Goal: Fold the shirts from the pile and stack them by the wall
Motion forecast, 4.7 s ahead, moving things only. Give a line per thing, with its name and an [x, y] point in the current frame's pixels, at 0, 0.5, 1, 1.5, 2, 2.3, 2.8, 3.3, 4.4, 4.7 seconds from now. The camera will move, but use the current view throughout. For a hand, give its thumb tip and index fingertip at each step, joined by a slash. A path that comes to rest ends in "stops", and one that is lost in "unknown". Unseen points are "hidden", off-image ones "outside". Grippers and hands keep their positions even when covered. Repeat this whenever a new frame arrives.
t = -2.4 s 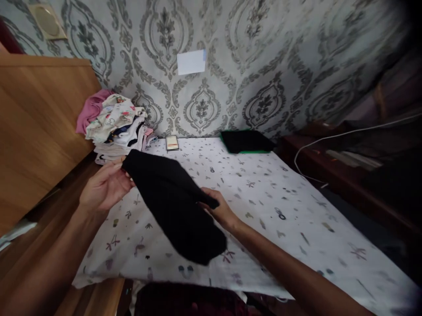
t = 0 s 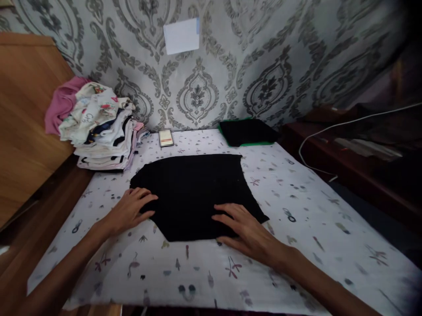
left hand: [150, 205]/[156, 197] [114, 202]/[117, 207] [128, 170]/[133, 168] [138, 164]/[140, 160] [152, 172]/[154, 168] [177, 166]/[179, 162] [186, 164]/[188, 158] [181, 150]/[183, 146] [189, 169]/[187, 159] [178, 183]/[177, 174]
right hand: [220, 226]/[213, 217] [223, 238]/[223, 236] [206, 219]/[201, 215] [208, 219]/[202, 216] [214, 197]/[208, 192] [221, 171]/[218, 167] [214, 165]/[208, 162] [224, 152]/[222, 147] [216, 168]/[211, 160] [231, 177]/[226, 168]

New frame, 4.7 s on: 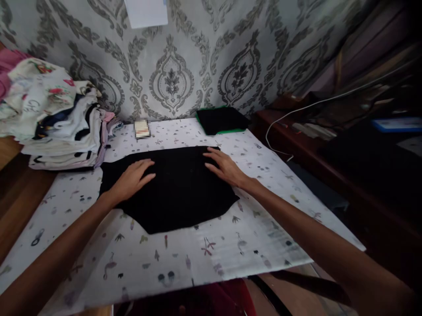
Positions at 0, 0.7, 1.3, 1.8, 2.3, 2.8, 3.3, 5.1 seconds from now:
black shirt: [171, 187] [164, 187] [163, 179] [162, 174] [163, 173] [164, 175] [165, 174] [171, 172]
left hand: [153, 175]/[153, 165] [141, 222]/[149, 222] [150, 213]/[152, 211] [151, 185]/[147, 189] [144, 182]/[144, 185] [100, 179]/[102, 176] [103, 194]/[101, 193] [113, 149]/[112, 153]
right hand: [205, 164]/[202, 156] [233, 208]/[227, 207] [233, 183]/[234, 184] [221, 168]/[219, 167] [221, 169]/[218, 159] [216, 173]/[213, 160] [177, 204]/[170, 185] [115, 197]/[111, 193]

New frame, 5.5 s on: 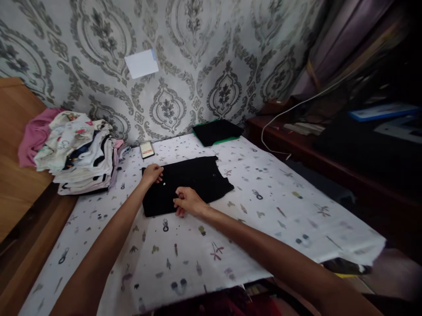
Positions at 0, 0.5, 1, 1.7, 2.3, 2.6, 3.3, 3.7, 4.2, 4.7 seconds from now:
black shirt: [186, 183] [185, 180] [187, 181] [188, 181] [196, 184] [202, 179] [207, 178] [203, 182] [206, 179] [205, 184]
left hand: [164, 167]/[161, 170] [161, 197]/[160, 189] [161, 223]/[164, 204] [156, 176]/[154, 177] [191, 171]/[189, 161] [214, 162]/[208, 154] [224, 165]/[216, 157] [192, 162]/[189, 157] [189, 182]/[185, 196] [203, 208]/[197, 215]
right hand: [173, 201]/[174, 196] [175, 191]/[173, 185] [152, 184]/[153, 174] [168, 162]/[159, 165] [199, 155]/[182, 156] [221, 147]/[202, 149] [222, 147]/[216, 146] [200, 172]/[198, 162] [179, 163]/[178, 162] [177, 164]/[174, 162]

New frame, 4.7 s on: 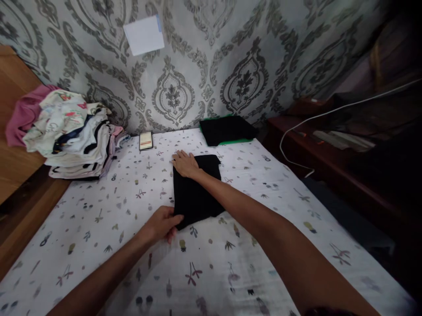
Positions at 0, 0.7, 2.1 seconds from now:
black shirt: [197, 190] [185, 190] [226, 129]
left hand: [187, 219]/[179, 224] [170, 195]/[169, 192] [213, 128]/[210, 124]
right hand: [172, 162]/[170, 158] [197, 171]/[200, 169] [250, 123]/[250, 117]

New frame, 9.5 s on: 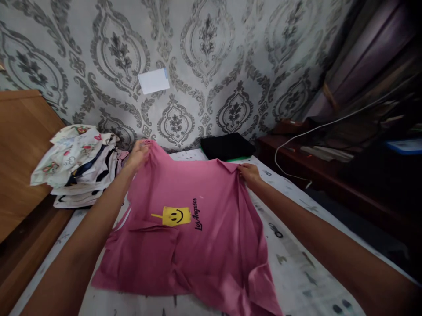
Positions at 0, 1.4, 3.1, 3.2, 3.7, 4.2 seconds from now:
pink smiley T-shirt: [188, 224] [195, 261] [190, 240] [187, 239] [201, 248] [208, 243]
left hand: [149, 147]/[146, 141] outside [125, 200]/[121, 197] [126, 200]/[121, 197] [202, 219]/[206, 211] unknown
right hand: [234, 165]/[235, 168] [299, 262]/[307, 275] [255, 202]/[256, 192] [265, 227]/[266, 210] [303, 242]/[286, 222] [279, 265]/[260, 258]

